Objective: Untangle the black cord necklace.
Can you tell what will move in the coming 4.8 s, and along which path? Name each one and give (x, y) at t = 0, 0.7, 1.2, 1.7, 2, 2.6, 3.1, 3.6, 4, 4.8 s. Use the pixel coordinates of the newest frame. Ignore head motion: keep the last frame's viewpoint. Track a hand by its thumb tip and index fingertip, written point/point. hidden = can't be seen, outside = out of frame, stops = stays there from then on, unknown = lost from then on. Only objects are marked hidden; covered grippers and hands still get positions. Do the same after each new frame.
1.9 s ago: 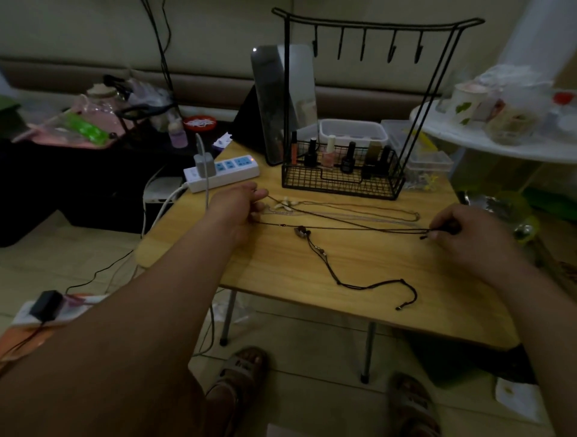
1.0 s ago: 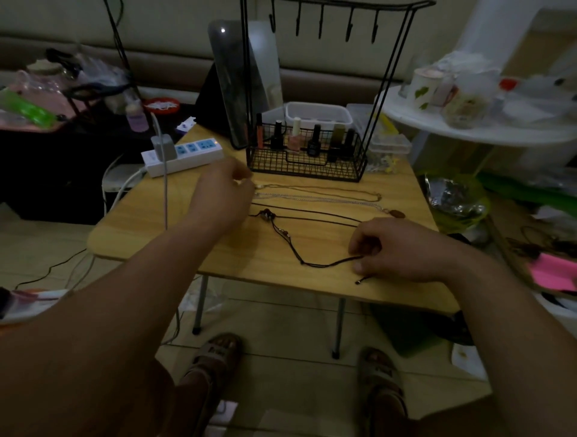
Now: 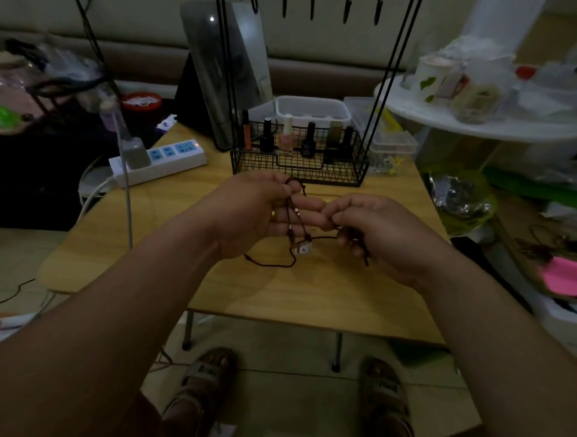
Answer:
black cord necklace with silver pendant: (298, 219) (289, 213) (294, 212) (312, 224) (310, 221) (323, 238) (297, 249) (308, 238) (307, 237) (310, 248)
left hand: (291, 187)/(304, 186) (277, 181)/(304, 160) (291, 173)/(318, 152) (319, 198)/(322, 196) (311, 193)/(317, 191) (327, 230)/(338, 225) (329, 215)/(327, 224) (318, 223)/(327, 218) (318, 222)/(325, 218) (341, 226)/(335, 222)
right hand: (337, 217)/(323, 217) (337, 225)/(307, 211) (374, 188)/(334, 175) (340, 224)/(332, 216) (335, 221)/(325, 228) (337, 232)/(333, 223) (339, 221)/(337, 207) (367, 189)/(363, 177) (371, 183)/(366, 169) (343, 203)/(338, 194)

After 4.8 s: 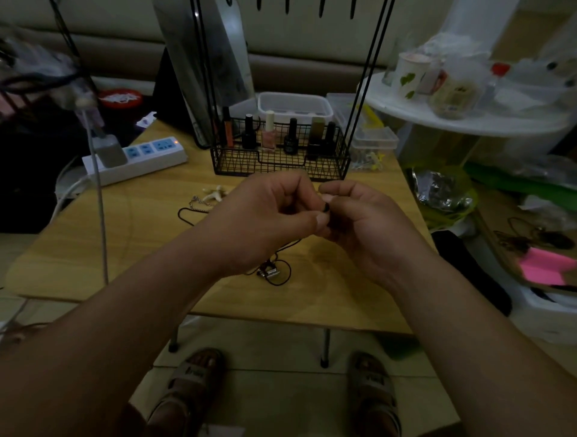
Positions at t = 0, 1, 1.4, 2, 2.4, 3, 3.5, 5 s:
black cord necklace with silver pendant: (293, 245) (301, 232) (307, 236) (299, 240) (298, 240) (297, 236) (297, 240) (295, 234)
left hand: (319, 222)/(313, 218) (300, 185)/(320, 188) (303, 189)/(305, 202) (304, 203)/(297, 204) (298, 201)/(298, 207) (300, 201)/(295, 212) (297, 202)/(295, 207) (291, 203)/(288, 205)
right hand: (323, 198)/(318, 190) (337, 189)/(324, 197) (332, 192)/(318, 206) (314, 201)/(310, 210) (312, 202)/(309, 210) (315, 196)/(312, 203) (307, 201)/(306, 205) (314, 203)/(310, 204)

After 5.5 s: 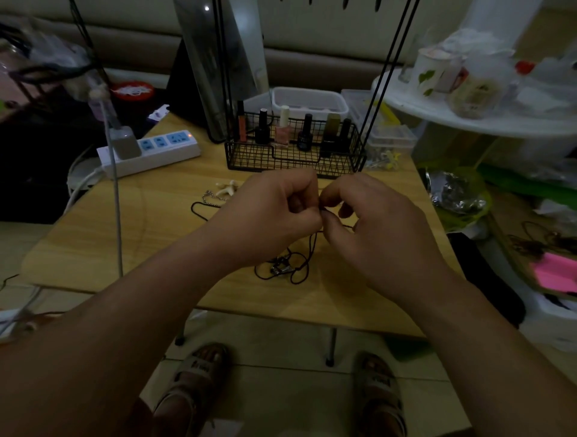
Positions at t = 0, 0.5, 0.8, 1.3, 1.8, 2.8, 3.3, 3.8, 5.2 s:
black cord necklace with silver pendant: (311, 245) (316, 239) (321, 236) (333, 229) (316, 227) (312, 232) (341, 199) (342, 206) (326, 227)
left hand: (318, 216)/(308, 217) (313, 205)/(314, 207) (313, 207)/(313, 211) (305, 195)/(307, 201) (281, 183)/(291, 182) (298, 188)/(303, 193) (334, 202)/(335, 213) (333, 207)/(317, 233) (332, 196)/(340, 208)
right hand: (322, 215)/(323, 206) (334, 206)/(331, 203) (337, 196)/(333, 199) (372, 181)/(367, 188) (343, 213)/(327, 197) (324, 213)/(319, 206) (380, 162)/(367, 189) (459, 146)/(454, 170) (356, 192)/(348, 196)

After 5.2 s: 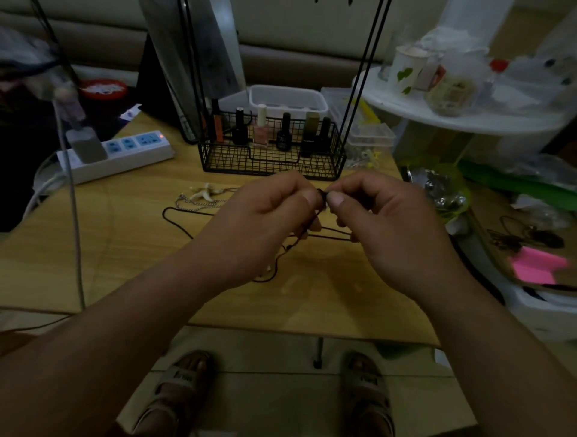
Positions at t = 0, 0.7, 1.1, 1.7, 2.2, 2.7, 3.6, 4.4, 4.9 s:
black cord necklace with silver pendant: (302, 232) (304, 244) (297, 234) (316, 246) (318, 246) (316, 244) (304, 248) (314, 234) (313, 236)
left hand: (308, 199)/(316, 212) (306, 206)/(303, 205) (298, 196)/(301, 202) (296, 197)/(299, 209) (291, 191)/(301, 207) (296, 206)/(298, 205) (299, 204)/(295, 202) (303, 193)/(313, 194) (305, 195)/(309, 194)
right hand: (333, 195)/(324, 199) (316, 202)/(311, 204) (327, 196)/(314, 206) (319, 202)/(322, 200) (321, 203)/(316, 208) (316, 202)/(313, 205) (316, 203)/(316, 206) (323, 195)/(322, 186) (319, 194)/(320, 191)

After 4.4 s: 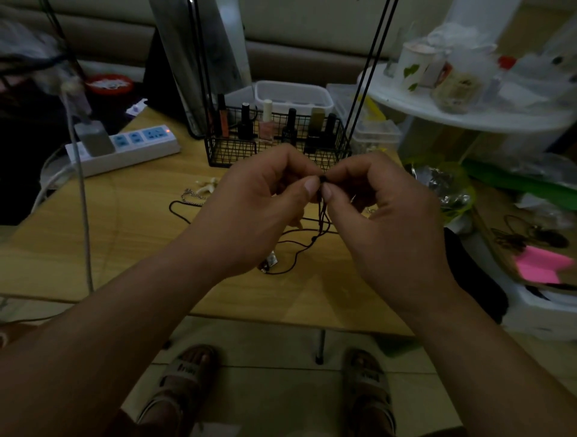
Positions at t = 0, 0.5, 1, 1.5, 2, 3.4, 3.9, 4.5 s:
black cord necklace with silver pendant: (320, 227) (319, 229) (320, 232) (315, 233) (319, 232) (328, 249) (318, 220) (301, 225)
left hand: (310, 187)/(320, 188) (311, 189)/(315, 188) (306, 184)/(311, 194) (298, 186)/(302, 198) (299, 186)/(298, 194) (312, 212)/(307, 214) (301, 192)/(301, 199) (289, 179)/(290, 191)
right hand: (329, 189)/(329, 180) (325, 188)/(326, 185) (320, 193)/(319, 190) (315, 193)/(314, 189) (327, 185)/(325, 177) (321, 215)/(319, 216) (352, 186)/(346, 194) (303, 225)/(305, 186)

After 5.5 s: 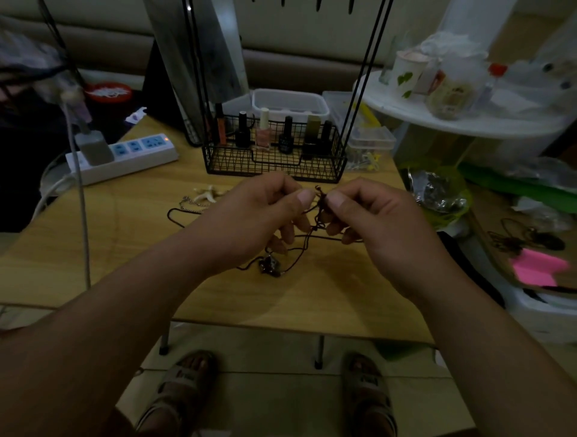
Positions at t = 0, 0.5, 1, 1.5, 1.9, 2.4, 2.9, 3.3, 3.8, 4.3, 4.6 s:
black cord necklace with silver pendant: (311, 230) (312, 232) (314, 220) (314, 230) (318, 226) (312, 209) (323, 195) (335, 205) (328, 210) (330, 212) (333, 211)
left hand: (306, 195)/(305, 208) (308, 187)/(302, 213) (285, 176)/(286, 195) (314, 208)/(314, 208) (304, 197)/(305, 205) (292, 183)/(293, 190) (292, 198)/(284, 203) (279, 187)/(270, 192) (270, 170)/(282, 179) (306, 196)/(313, 198) (308, 203)/(303, 211)
right hand: (335, 197)/(324, 207) (331, 199)/(321, 210) (352, 187)/(340, 194) (338, 183)/(329, 194) (325, 209)/(323, 192) (316, 205)/(313, 207) (353, 175)/(350, 190) (368, 166)/(370, 192) (341, 198)/(332, 206) (335, 190)/(319, 197) (357, 190)/(353, 201)

